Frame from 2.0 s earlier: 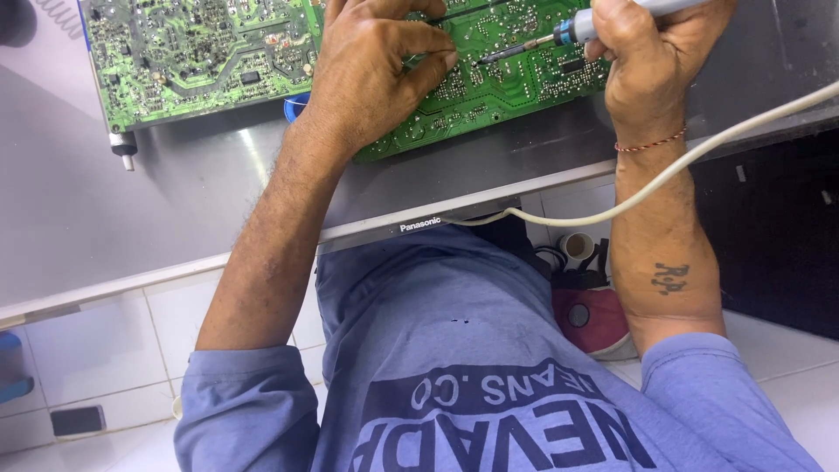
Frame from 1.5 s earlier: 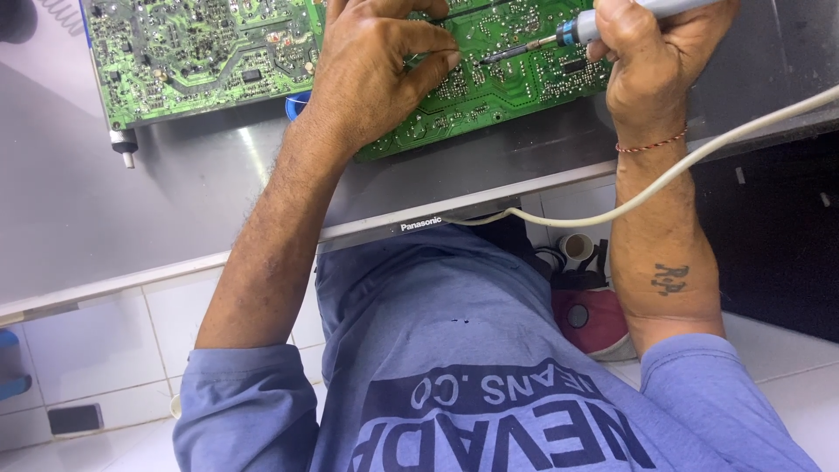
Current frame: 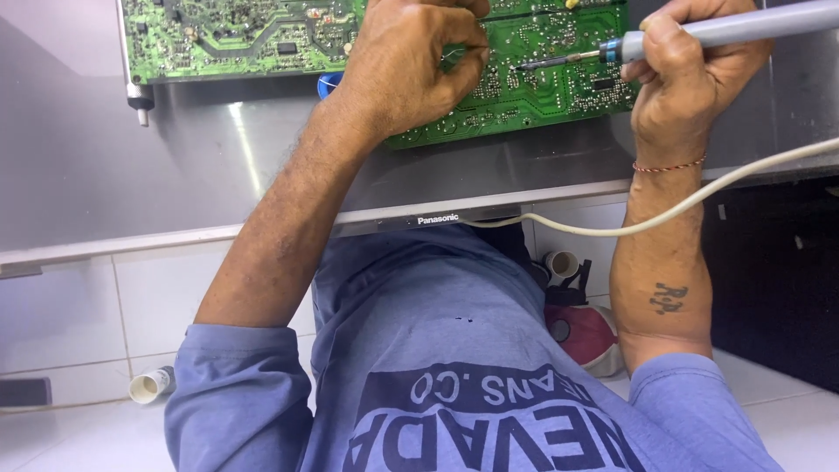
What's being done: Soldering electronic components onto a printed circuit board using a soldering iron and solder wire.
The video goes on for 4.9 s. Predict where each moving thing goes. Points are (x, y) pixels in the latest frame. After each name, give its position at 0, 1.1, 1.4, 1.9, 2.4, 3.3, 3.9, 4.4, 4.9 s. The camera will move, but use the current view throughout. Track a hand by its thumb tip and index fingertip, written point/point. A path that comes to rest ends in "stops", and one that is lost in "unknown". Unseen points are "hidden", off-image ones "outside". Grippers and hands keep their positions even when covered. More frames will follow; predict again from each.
left hand: (470, 59)/(484, 51) (476, 65)/(485, 68) (476, 66)/(482, 71) (477, 62)/(481, 68) (479, 62)/(483, 66) (479, 68)/(483, 71) (478, 65)/(484, 69) stops

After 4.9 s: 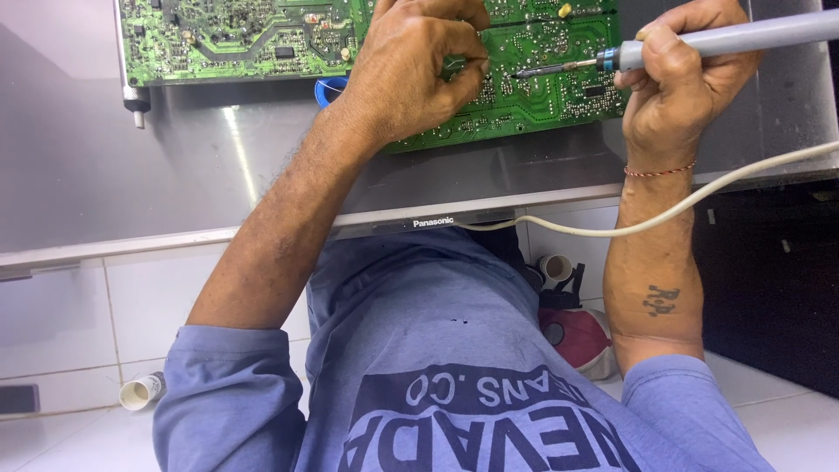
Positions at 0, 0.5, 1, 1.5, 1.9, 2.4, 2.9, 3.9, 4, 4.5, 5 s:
left hand: (473, 70)/(481, 69) (472, 65)/(477, 68) (479, 74)/(477, 79) (479, 73)/(477, 80) (474, 74)/(477, 81) (476, 75)/(478, 81) (474, 74)/(476, 81) (472, 75)/(474, 83) (472, 75)/(473, 83) (474, 77)/(475, 82) (476, 73)/(478, 76)
right hand: (652, 30)/(655, 41) (641, 33)/(640, 49) (633, 32)/(631, 55) (632, 35)/(631, 50) (631, 33)/(629, 44) (635, 32)/(638, 42) stops

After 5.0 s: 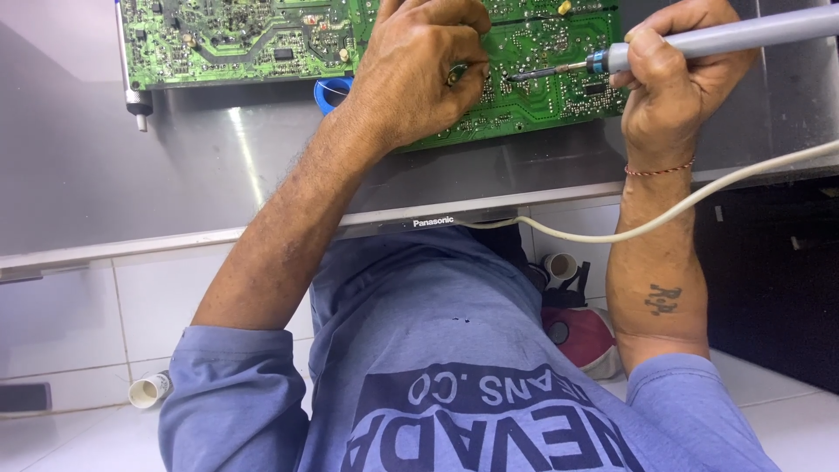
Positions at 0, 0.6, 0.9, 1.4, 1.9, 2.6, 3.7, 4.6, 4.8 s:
grey soldering iron: (650, 50) (676, 42) (707, 33) (677, 51) (672, 51) stops
thin solder wire: (492, 66) (500, 50) (513, 52) (518, 28) (513, 55) stops
left hand: (475, 72)/(478, 75) (497, 49)/(490, 46) (506, 48)/(502, 52) (505, 31)/(505, 34) (511, 50)/(494, 49) (507, 55)/(492, 54) (504, 56)/(500, 54) stops
right hand: (637, 34)/(642, 42) (672, 23)/(668, 35) (702, 21)/(723, 29) (672, 39)/(705, 33) (671, 41)/(715, 21) (662, 38)/(677, 39) (661, 34)/(710, 21) (658, 31)/(675, 46) (660, 33)/(705, 26)

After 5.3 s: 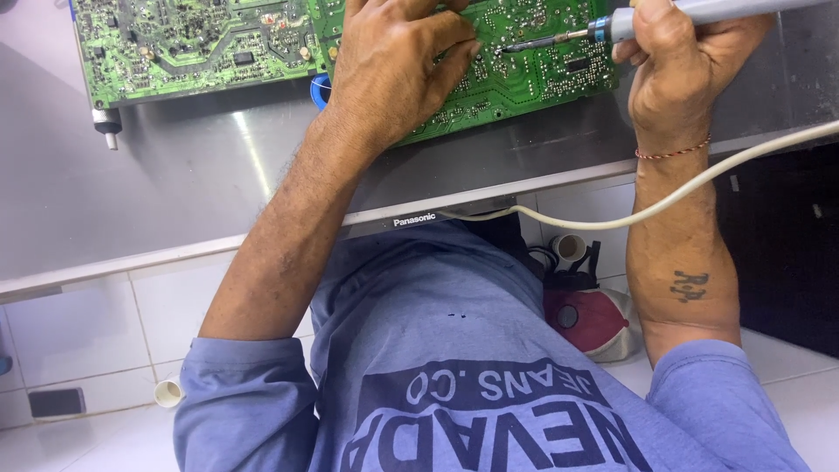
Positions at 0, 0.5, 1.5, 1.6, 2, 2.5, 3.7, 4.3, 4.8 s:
grey soldering iron: (655, 17) (656, 18) (656, 17) (657, 17) (657, 18) (658, 18) (663, 17) (684, 8) (699, 2)
left hand: (473, 40)/(467, 43) (475, 37)/(469, 41) (476, 36)/(467, 40) (476, 36)/(467, 43) (475, 40)/(468, 44) (478, 37)/(471, 41) (485, 32)/(469, 38) (477, 33)/(456, 36) (475, 32)/(448, 35)
right hand: outside outside (646, 2)/outside (645, 1)/(660, 4) outside/(652, 9) outside/(638, 17) (644, 0)/(636, 16) outside outside

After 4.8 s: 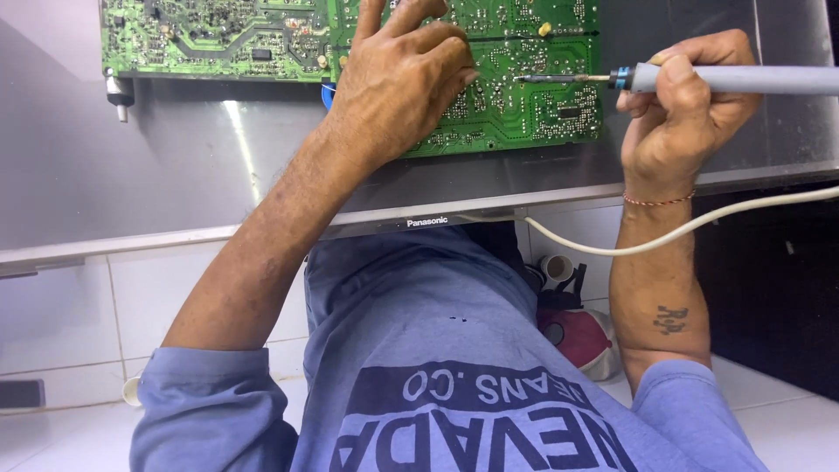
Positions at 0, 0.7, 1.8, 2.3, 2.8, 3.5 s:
grey soldering iron: (679, 79) (658, 95) (648, 101) (644, 115) (646, 113) (655, 108)
right hand: (672, 61)/(668, 65) (646, 77)/(646, 80) (634, 84)/(638, 86) (623, 99)/(632, 97) (624, 97)/(634, 94) (643, 90)/(648, 92)

